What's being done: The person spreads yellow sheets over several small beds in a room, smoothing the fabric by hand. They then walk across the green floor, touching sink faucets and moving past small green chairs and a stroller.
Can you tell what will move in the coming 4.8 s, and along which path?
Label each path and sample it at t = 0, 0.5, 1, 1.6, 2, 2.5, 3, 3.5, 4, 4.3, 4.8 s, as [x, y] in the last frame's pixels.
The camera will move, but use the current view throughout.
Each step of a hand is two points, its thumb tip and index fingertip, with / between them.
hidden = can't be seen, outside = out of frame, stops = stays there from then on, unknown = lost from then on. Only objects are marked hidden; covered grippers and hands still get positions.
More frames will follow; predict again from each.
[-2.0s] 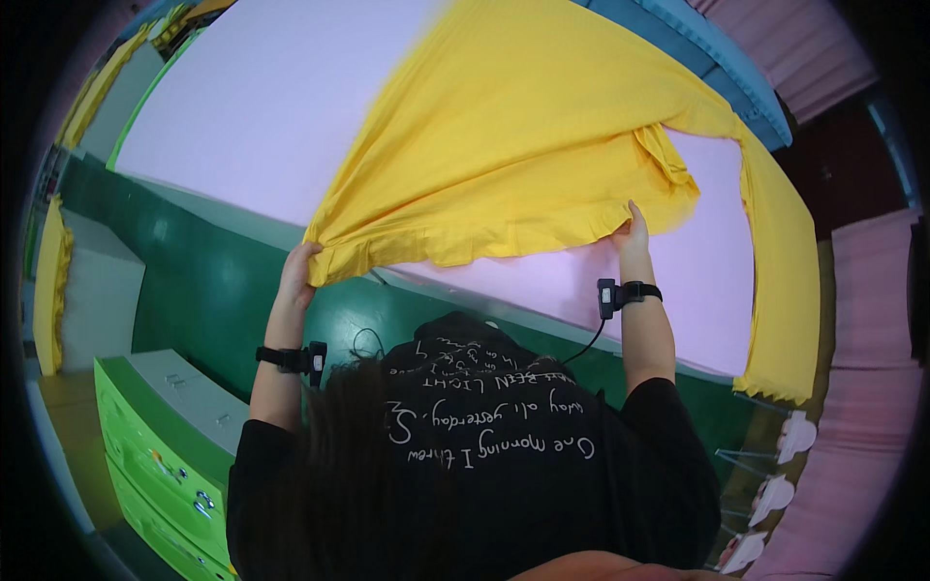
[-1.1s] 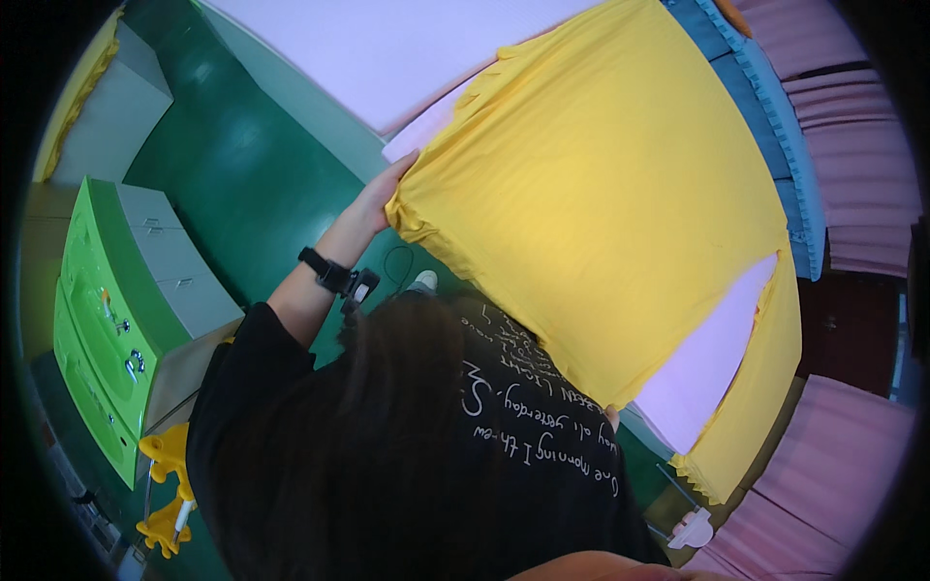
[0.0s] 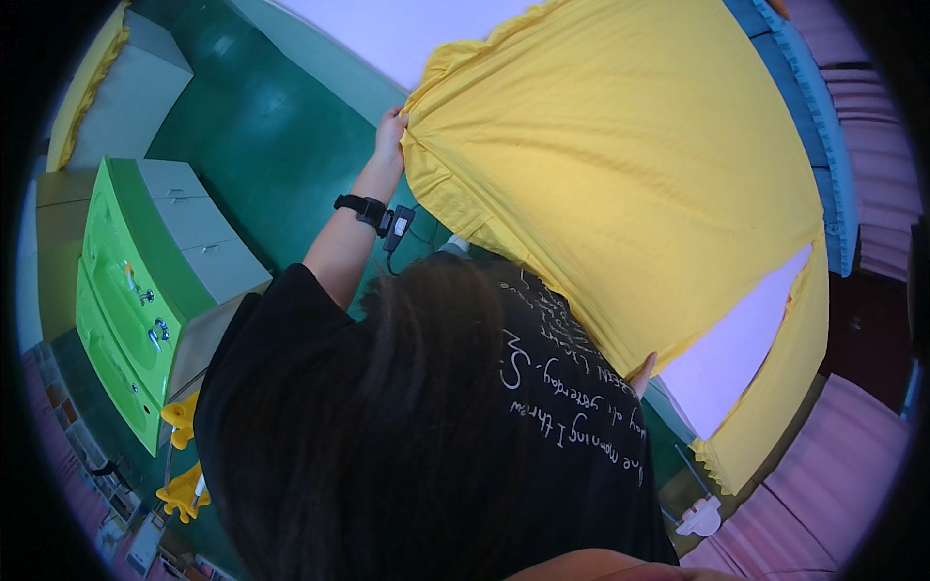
yellow ruffled sheet: [625, 167] [623, 169] [639, 170] [667, 185] [714, 233] [694, 229] [710, 267] [715, 284] [720, 312] [730, 342] [732, 366]
left hand: [410, 111]/[410, 104] [413, 99]/[421, 96] [437, 87]/[453, 82] [417, 118]/[409, 101] [646, 336]/[649, 337] [647, 311]/[660, 295] [665, 381]/[666, 378] [649, 403]/[649, 400] [659, 416]/[658, 416] [675, 432]/[674, 431] [679, 420]/[696, 414]
right hand: [658, 355]/[647, 345] [652, 354]/[641, 348] [657, 355]/[647, 353] [674, 374]/[669, 359] [656, 359]/[663, 357] [620, 404]/[623, 390] [684, 356]/[684, 343] [733, 408]/[737, 400] [674, 442]/[677, 437] [697, 422]/[690, 424] [705, 443]/[706, 434]

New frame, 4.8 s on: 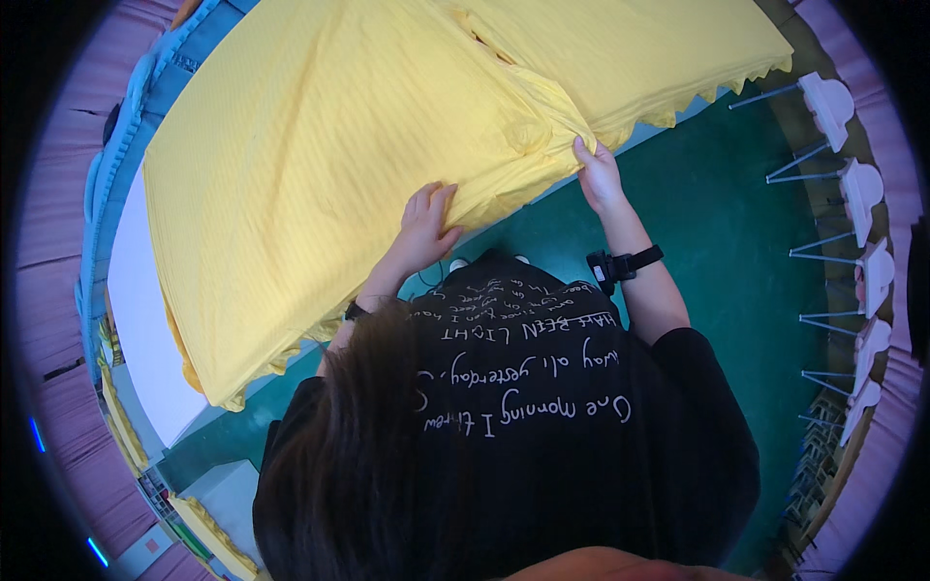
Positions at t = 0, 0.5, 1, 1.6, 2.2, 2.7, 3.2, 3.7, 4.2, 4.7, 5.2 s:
yellow ruffled sheet: [341, 167] [336, 157] [318, 134] [294, 147] [289, 170] [340, 169] [313, 207] [317, 179] [250, 227] [248, 200] [127, 164]
left hand: [459, 227]/[457, 191] [464, 245]/[479, 203] [470, 256]/[482, 204] [468, 251]/[476, 218] [457, 239]/[465, 219] [301, 324]/[288, 331] [265, 358]/[265, 334] [273, 379]/[271, 379] [216, 376]/[218, 377] [226, 368]/[236, 358] [266, 372]/[268, 370]
right hand: [575, 139]/[564, 132] [543, 126]/[528, 124] [572, 126]/[583, 131] [582, 137]/[580, 137] [581, 115]/[562, 110] [570, 121]/[558, 118] [571, 93]/[554, 92] [604, 111]/[622, 116] [575, 117]/[582, 119] [563, 133]/[591, 133] [417, 120]/[415, 133]

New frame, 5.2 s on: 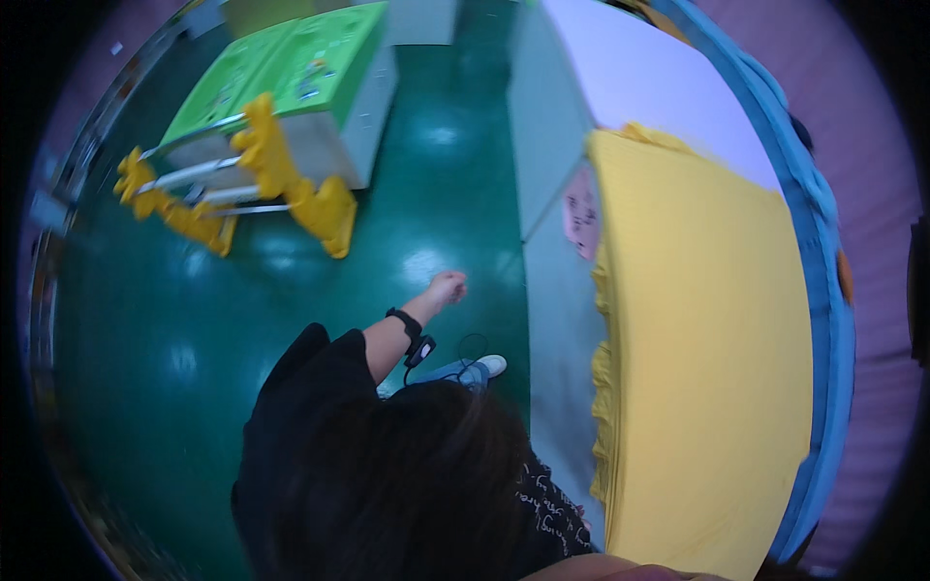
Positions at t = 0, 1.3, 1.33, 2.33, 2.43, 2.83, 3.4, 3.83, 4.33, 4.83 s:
left hand: [461, 281]/[462, 280] [325, 304]/[324, 303] [326, 300]/[324, 299] [407, 86]/[406, 87] [418, 72]/[416, 73] [449, 33]/[448, 33] [440, 10]/[440, 10] outside outside outside
right hand: [589, 527]/[582, 514] [481, 210]/[477, 214] [480, 205]/[477, 208] [524, 71]/[521, 72] [531, 65]/[528, 66] [533, 33]/[530, 34] outside outside outside outside

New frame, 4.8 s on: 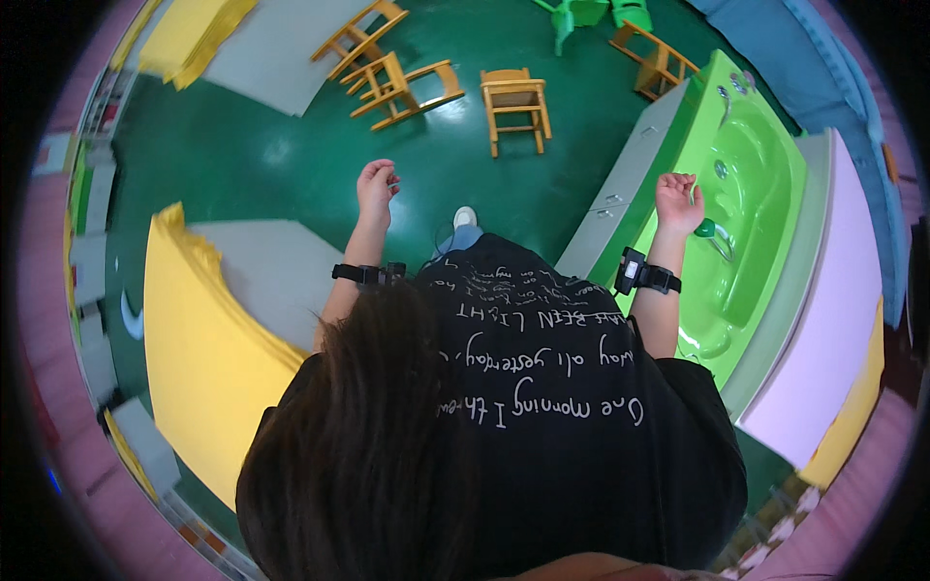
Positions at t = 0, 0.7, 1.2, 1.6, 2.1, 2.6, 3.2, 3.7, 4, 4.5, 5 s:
left hand: [393, 168]/[393, 164] [543, 54]/[545, 52] outside outside outside outside outside outside outside [790, 21]/[791, 22] [832, 74]/[831, 75]
right hand: [699, 186]/[695, 179] [752, 195]/[749, 184] [771, 149]/[768, 140] [766, 122]/[764, 114] [777, 33]/[773, 27] [831, 38]/[829, 34] [837, 69]/[836, 66] [833, 92]/[832, 91] [857, 90]/[856, 89] [854, 125]/[853, 124] [861, 160]/[860, 159]

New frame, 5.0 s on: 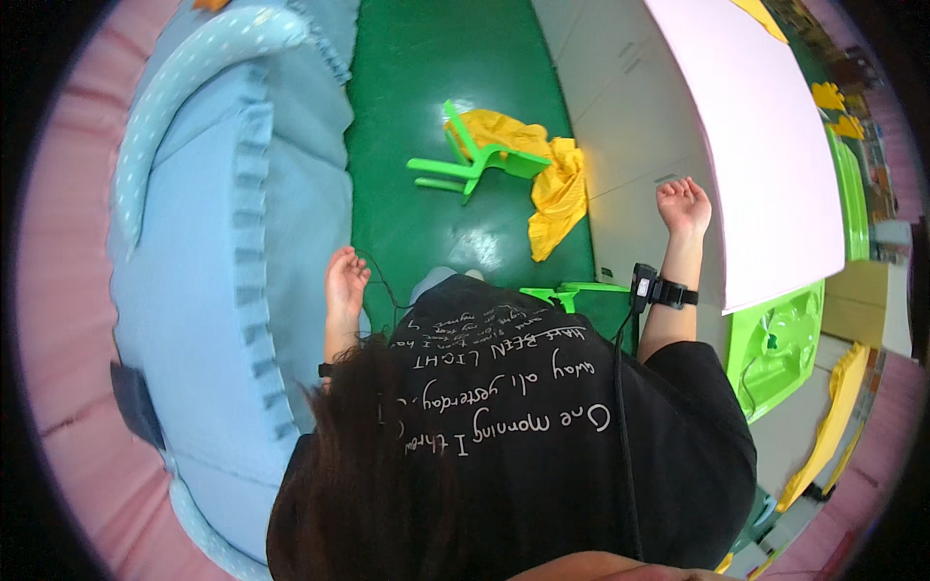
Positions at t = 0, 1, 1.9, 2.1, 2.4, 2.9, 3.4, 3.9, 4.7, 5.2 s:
small green plastic chair: [484, 160] [484, 160] [478, 161] [468, 150] [437, 138] [407, 136] [376, 140] [397, 133] stops
left hand: [349, 257]/[350, 252] [548, 163]/[546, 166] [519, 165]/[518, 161] [504, 157]/[502, 150] [462, 144]/[460, 132] [384, 123]/[384, 116] [356, 117]/[359, 102] [434, 153]/[434, 150] [550, 168]/[553, 171] [555, 176]/[555, 176]
right hand: [688, 184]/[688, 185] [732, 198]/[743, 203] [742, 203]/[747, 208] [742, 202]/[747, 205] [739, 199]/[744, 203] [740, 200]/[746, 206] [742, 206]/[747, 210] [746, 207]/[750, 211] [730, 191]/[740, 196] [729, 195]/[741, 203]

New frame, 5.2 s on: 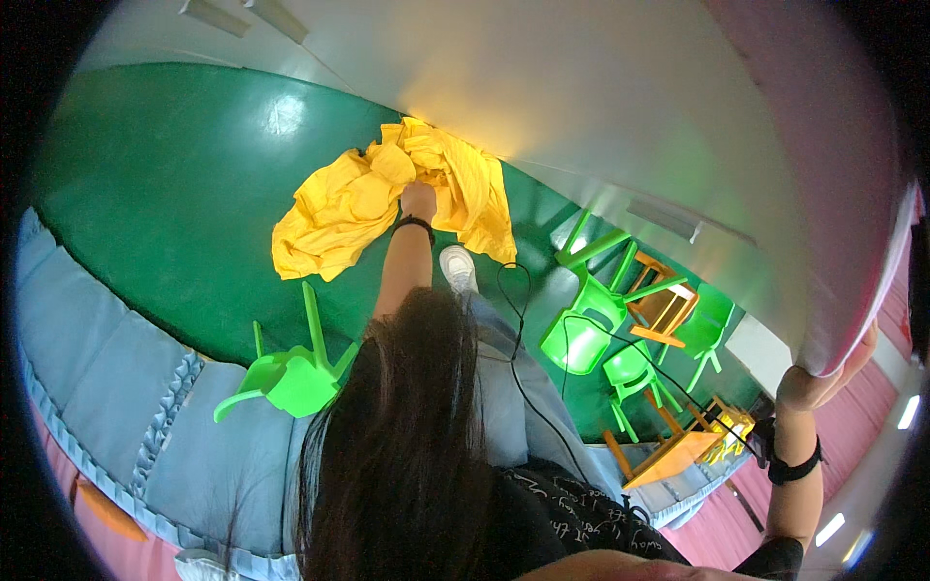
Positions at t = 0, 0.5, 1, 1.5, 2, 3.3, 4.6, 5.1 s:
yellow ruffled sheet: [400, 182] [402, 215] [414, 439] outside [278, 530] hidden hidden [836, 88]
left hand: [438, 196]/[435, 191] [423, 281]/[411, 279] outside/[349, 575] unknown
right hand: [842, 338]/[858, 302] [838, 324]/[855, 288] [720, 424]/[794, 358] [468, 518]/[457, 493] [470, 487]/[469, 470] unknown

